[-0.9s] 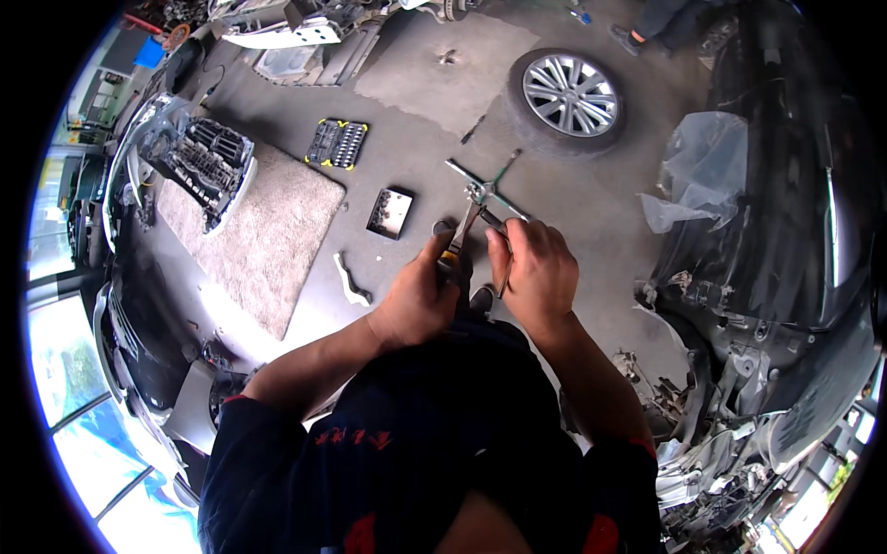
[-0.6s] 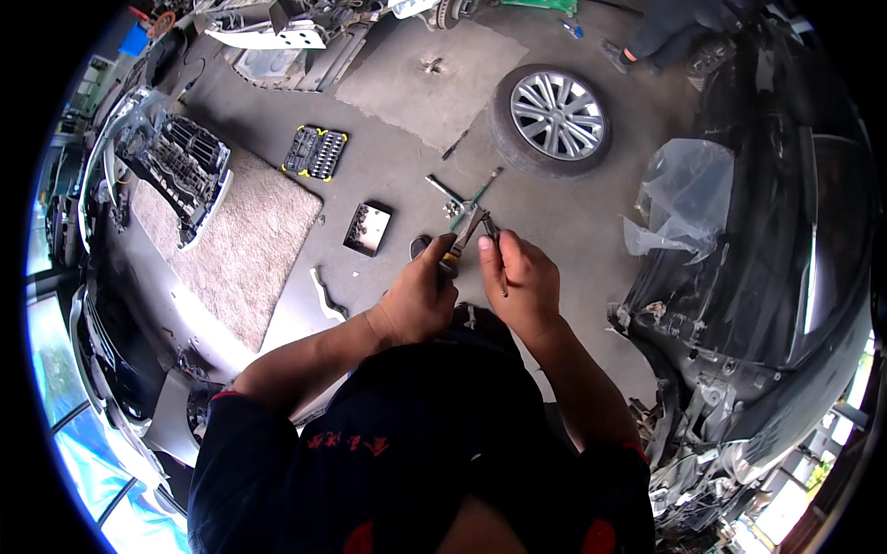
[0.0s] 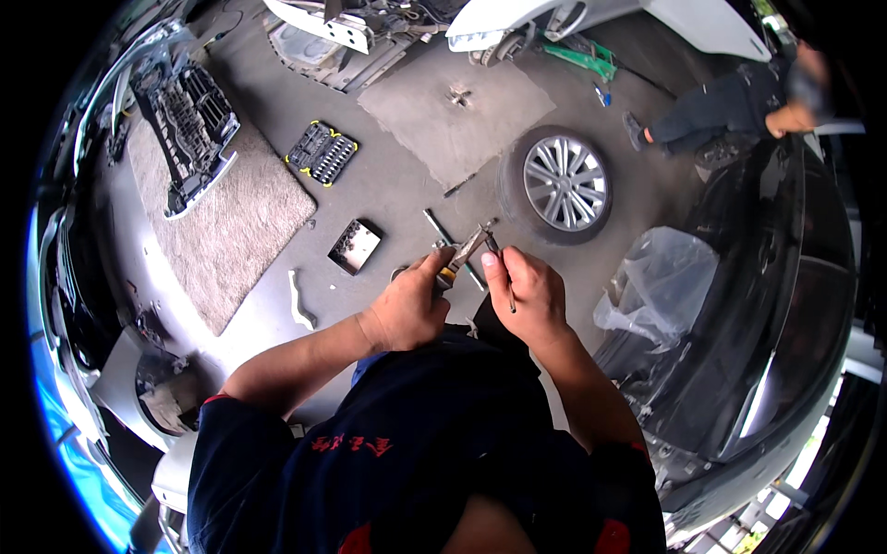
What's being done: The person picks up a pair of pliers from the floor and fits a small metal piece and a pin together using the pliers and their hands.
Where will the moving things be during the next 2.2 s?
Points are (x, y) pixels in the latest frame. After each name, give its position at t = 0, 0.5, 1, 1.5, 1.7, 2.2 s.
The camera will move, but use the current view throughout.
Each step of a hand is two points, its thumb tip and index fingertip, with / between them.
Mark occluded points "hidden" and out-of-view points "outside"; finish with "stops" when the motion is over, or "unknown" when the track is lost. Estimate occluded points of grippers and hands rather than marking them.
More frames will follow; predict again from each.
yellow-handled pliers: (459, 260) (512, 223) (583, 225) (558, 221) (538, 222) (464, 211)
dark metal pin with small metal piece: (498, 256) (567, 212) (670, 257) (652, 242) (616, 227) (481, 193)
left hand: (437, 297)/(449, 248) (487, 263)/(508, 202) (582, 229)/(608, 189) (554, 229)/(581, 198) (519, 243)/(559, 200) (463, 240)/(457, 223)
right hand: (490, 255)/(507, 274) (579, 204)/(599, 249) (685, 223)/(681, 267) (686, 222)/(670, 270) (648, 211)/(640, 263) (481, 199)/(497, 198)

